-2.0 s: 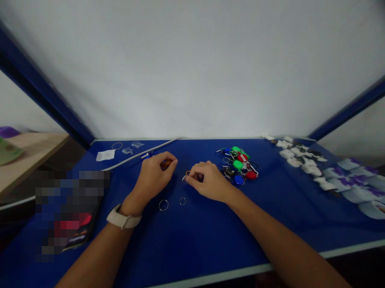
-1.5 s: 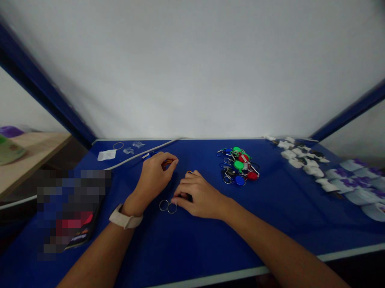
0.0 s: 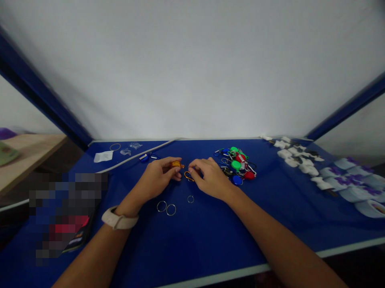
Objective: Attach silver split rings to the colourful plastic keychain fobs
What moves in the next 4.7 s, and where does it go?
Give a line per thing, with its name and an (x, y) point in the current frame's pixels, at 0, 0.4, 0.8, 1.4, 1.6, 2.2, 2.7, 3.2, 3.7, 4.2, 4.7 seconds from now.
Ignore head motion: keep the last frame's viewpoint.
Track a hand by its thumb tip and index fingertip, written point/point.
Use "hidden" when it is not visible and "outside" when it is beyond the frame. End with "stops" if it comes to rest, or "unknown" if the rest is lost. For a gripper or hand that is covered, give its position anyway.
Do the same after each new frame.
orange plastic keychain fob: (176, 164) (178, 165) (176, 165) (178, 178) stops
orange carabiner clip: (189, 175) (188, 175) (188, 175) (190, 174) (189, 174) (189, 171) (188, 168) (186, 167) stops
left hand: (181, 168)/(184, 160) (183, 169)/(187, 162) (179, 167)/(179, 165) (179, 171)/(182, 173) (179, 173)/(184, 172) (183, 173)/(184, 175) (183, 173)/(186, 164) (184, 168)/(183, 168) (186, 169)/(185, 169) (189, 174)/(187, 166) (190, 176)/(186, 168)
right hand: (191, 169)/(190, 171) (188, 172)/(185, 168) (189, 174)/(193, 173) (189, 178)/(193, 176) (189, 176)/(192, 176) (187, 173)/(189, 173) (190, 170)/(187, 170) stops

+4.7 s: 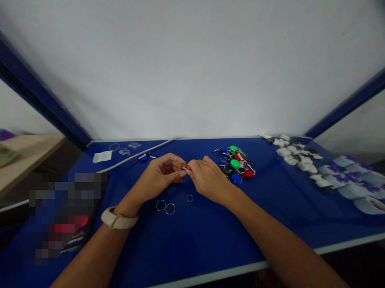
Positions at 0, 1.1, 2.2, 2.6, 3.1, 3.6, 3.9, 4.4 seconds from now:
orange plastic keychain fob: (177, 180) hidden (176, 179) (169, 173) (160, 166) (151, 160) (150, 160) (148, 160)
orange carabiner clip: (182, 166) (191, 156) (193, 155) (192, 156) (190, 158) (189, 159) (190, 159) (189, 167)
small silver split ring: (181, 170) hidden (187, 193) stops
left hand: (188, 175)/(185, 168) (188, 185)/(190, 179) (180, 181)/(183, 177) (172, 174)/(177, 174) (159, 166)/(168, 160) (148, 161)/(152, 155) (160, 168)/(169, 157) (174, 173)/(182, 170)
right hand: (186, 169)/(189, 173) (193, 161)/(193, 166) (195, 159)/(196, 164) (193, 161)/(195, 167) (191, 163)/(195, 169) stops

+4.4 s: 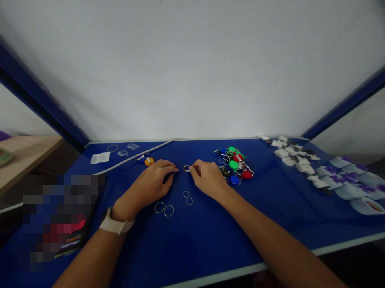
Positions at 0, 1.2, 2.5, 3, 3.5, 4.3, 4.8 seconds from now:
orange carabiner clip: (188, 168) (180, 166) (178, 165) (178, 167) hidden hidden hidden
black plastic keychain fob: (226, 171) (226, 171) (224, 169) (203, 155) (188, 170) stops
left hand: (173, 174)/(181, 171) (171, 177)/(183, 170) (173, 173)/(183, 166) (179, 173)/(186, 161) (185, 177)/(189, 161) (183, 176)/(186, 160) (185, 174)/(188, 163)
right hand: (190, 167)/(193, 172) (183, 180)/(180, 175) (221, 168)/(225, 166) (200, 159)/(204, 154) (184, 177)/(186, 167) (185, 177)/(185, 168) (186, 175)/(184, 167)

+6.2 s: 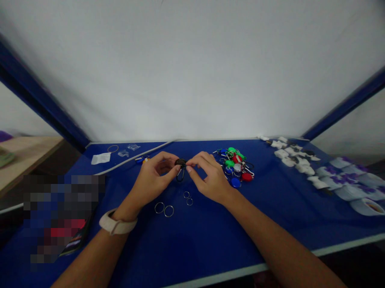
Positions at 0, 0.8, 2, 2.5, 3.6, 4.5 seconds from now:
black plastic keychain fob: (180, 162) (181, 163) (180, 168) (176, 166) (174, 173) (173, 176)
black carabiner clip: (180, 174) (183, 174) (192, 171) (205, 161) (192, 178) (192, 176)
large silver split ring: hidden hidden hidden (184, 164) (182, 176) (183, 177)
left hand: (183, 167)/(180, 163) (184, 170)/(178, 165) (185, 173)/(188, 164) (182, 168)/(183, 162) (180, 175)/(182, 172) (180, 180)/(183, 176)
right hand: (190, 168)/(187, 168) (183, 173)/(187, 175) (187, 171)/(190, 177) (198, 159)/(201, 167) (189, 181)/(190, 182) (194, 173)/(198, 174)

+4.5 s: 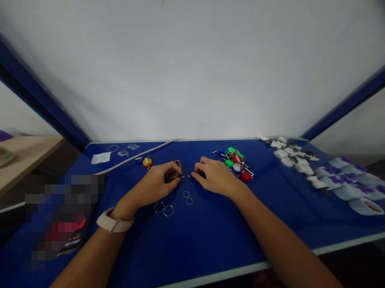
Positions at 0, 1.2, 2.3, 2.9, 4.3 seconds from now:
black plastic keychain fob: (173, 175) (171, 172) (173, 177) (171, 174) (165, 170)
left hand: (179, 179)/(183, 175) (181, 172)/(180, 176) (183, 176)/(183, 179) (181, 173)/(183, 177) (177, 170)/(179, 171)
right hand: (193, 173)/(197, 174) (187, 174)/(186, 176) (188, 176)/(187, 181) (187, 173)/(187, 176) (184, 175)/(188, 180)

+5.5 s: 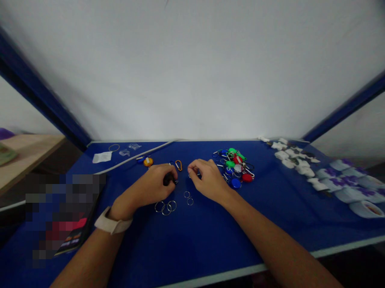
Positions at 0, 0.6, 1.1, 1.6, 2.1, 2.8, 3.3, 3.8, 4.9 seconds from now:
black plastic keychain fob: (168, 178) (157, 174) (148, 171) stops
black carabiner clip: hidden (195, 175) (194, 177) (187, 176) (189, 176) (188, 166) (184, 166) stops
left hand: (169, 182)/(176, 181) (160, 167)/(166, 165) (176, 180)/(182, 180) (183, 180)/(186, 177) (183, 176)/(187, 175) (181, 167)/(183, 169) (182, 167)/(182, 170) (182, 171)/(184, 167) (182, 172)/(184, 171)
right hand: (190, 170)/(189, 172) (199, 171)/(199, 170) (193, 179)/(195, 179) (186, 175)/(188, 173) (186, 171)/(188, 174) (190, 165)/(190, 172) stops

